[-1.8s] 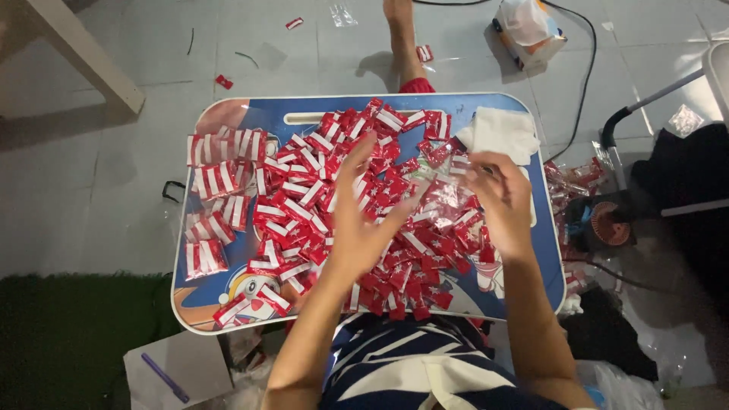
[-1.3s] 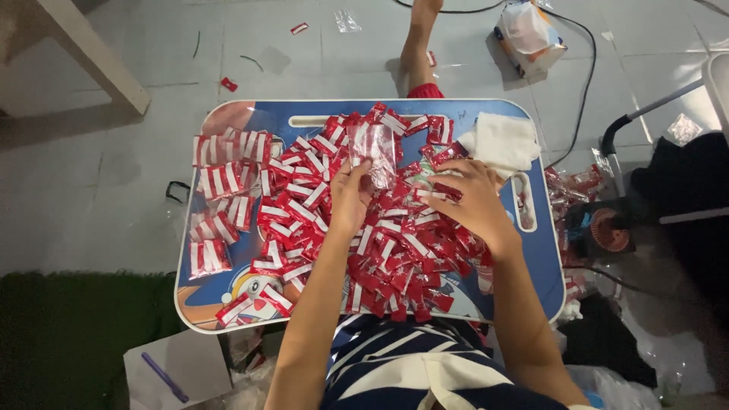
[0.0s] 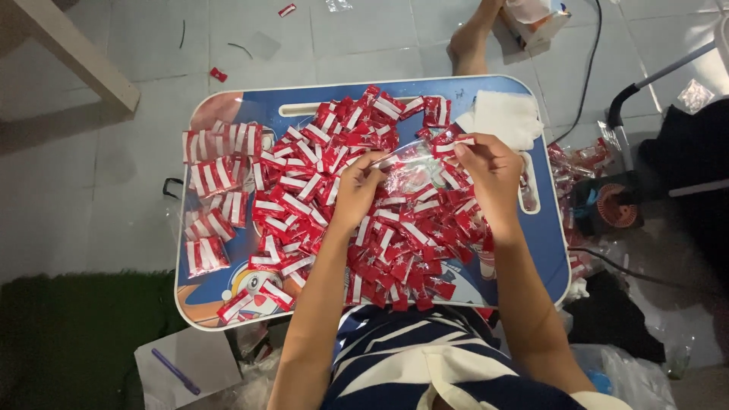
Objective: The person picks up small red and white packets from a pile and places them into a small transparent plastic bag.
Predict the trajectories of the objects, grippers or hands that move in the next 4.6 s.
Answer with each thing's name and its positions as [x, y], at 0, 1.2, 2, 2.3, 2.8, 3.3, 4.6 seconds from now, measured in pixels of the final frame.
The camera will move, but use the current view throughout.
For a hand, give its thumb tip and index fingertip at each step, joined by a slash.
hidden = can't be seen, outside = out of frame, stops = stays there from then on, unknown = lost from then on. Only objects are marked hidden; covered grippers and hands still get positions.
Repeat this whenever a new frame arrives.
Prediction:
small transparent plastic bag: [403, 169] [405, 169] [403, 181] stops
red and white packet: [453, 146] [418, 161] [395, 167] [394, 168] stops
left hand: [381, 179]/[391, 161] [387, 179]/[392, 162] [396, 181]/[397, 158] [397, 181]/[398, 160] [400, 187]/[403, 163] [403, 191]/[404, 160] [404, 187]/[402, 151]
right hand: [461, 145]/[461, 136] [441, 163]/[443, 156] [427, 190]/[429, 184] [423, 188]/[423, 182] [425, 188]/[418, 184] [421, 188]/[419, 179] [428, 181]/[416, 174]

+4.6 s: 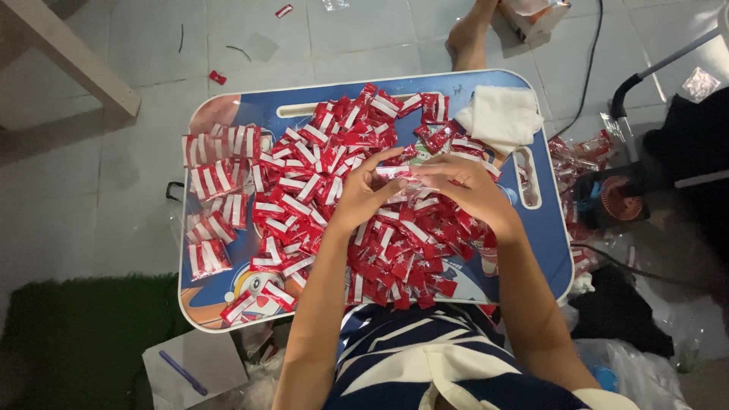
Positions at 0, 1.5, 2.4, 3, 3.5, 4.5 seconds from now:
small transparent plastic bag: [402, 182] [408, 177] [401, 158] [401, 169] stops
red and white packet: [393, 172] [396, 163] [380, 149] [380, 160] stops
left hand: [403, 185]/[401, 149] [405, 186]/[391, 140] [391, 163]/[378, 134] [389, 174]/[379, 157] stops
right hand: [427, 179]/[415, 172] [428, 177]/[421, 173] [465, 140]/[451, 137] [440, 183]/[444, 173] [450, 171]/[451, 163] [478, 144]/[479, 132]

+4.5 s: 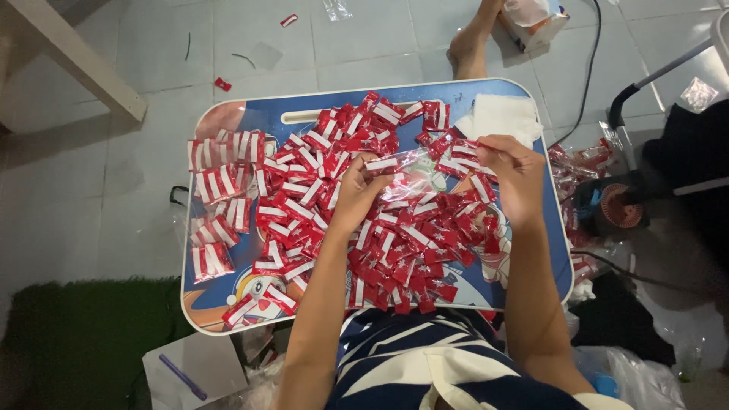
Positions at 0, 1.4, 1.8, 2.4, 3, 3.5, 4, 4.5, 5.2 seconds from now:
red and white packet: [453, 166] [442, 165] [450, 157] [446, 158] [445, 159] [420, 177] [418, 180] [389, 169] [389, 168]
right hand: [479, 149]/[480, 137] [453, 163]/[454, 153] [467, 152]/[467, 144] [463, 152]/[462, 145] [457, 155]/[459, 147] [442, 176]/[440, 167] [441, 182]/[439, 176] [483, 146]/[472, 135] [458, 158]/[456, 145]

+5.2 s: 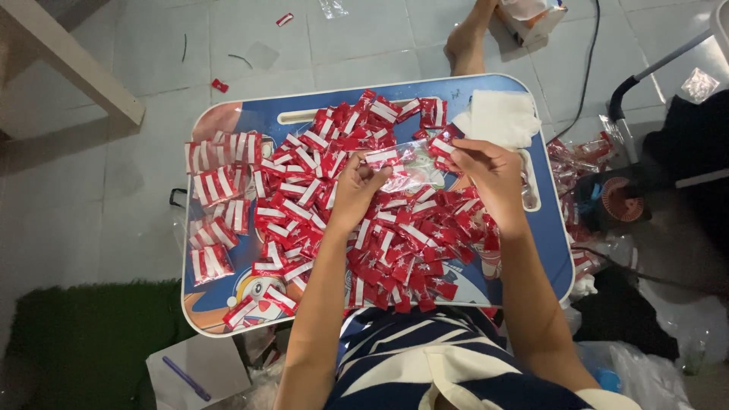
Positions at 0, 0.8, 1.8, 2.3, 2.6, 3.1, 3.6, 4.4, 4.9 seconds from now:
red and white packet: [445, 148] [426, 172] [423, 178] [419, 179] [418, 180] [411, 183] stops
right hand: [455, 154]/[454, 141] [441, 170]/[436, 169] [447, 174]/[440, 176] [439, 177]/[435, 173] [435, 182]/[433, 173] [428, 183]/[428, 176] [423, 183]/[425, 175] stops

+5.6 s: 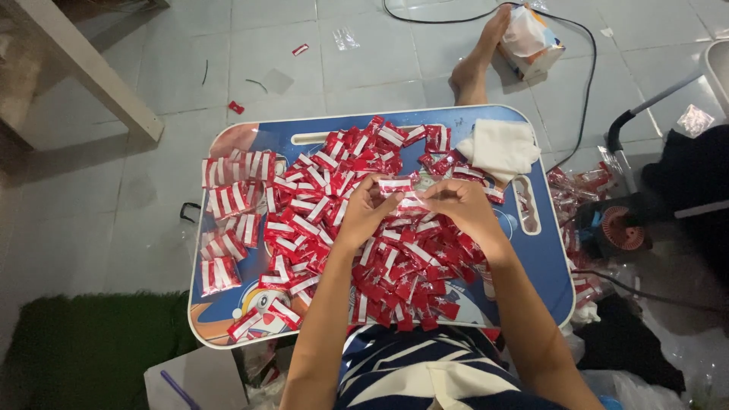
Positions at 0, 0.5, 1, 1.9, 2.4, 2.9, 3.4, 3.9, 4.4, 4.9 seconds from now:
red and white packet: [410, 204] [410, 206] [409, 206] [408, 206] [407, 208] [406, 207] [408, 211] [411, 214] [402, 215] [404, 219]
left hand: [401, 197]/[393, 180] [402, 199]/[395, 183] [402, 199]/[395, 182] [401, 198]/[393, 181] [405, 200]/[395, 183] [403, 199]/[394, 181] [405, 202]/[396, 180] [405, 212]/[400, 182] stops
right hand: [423, 205]/[423, 198] [426, 207]/[425, 199] [427, 208]/[425, 200] [422, 206]/[440, 182] [421, 210]/[419, 190] [418, 207]/[418, 197] [420, 213]/[417, 199] [422, 217]/[420, 196] [422, 206]/[418, 185] [419, 212]/[415, 192]

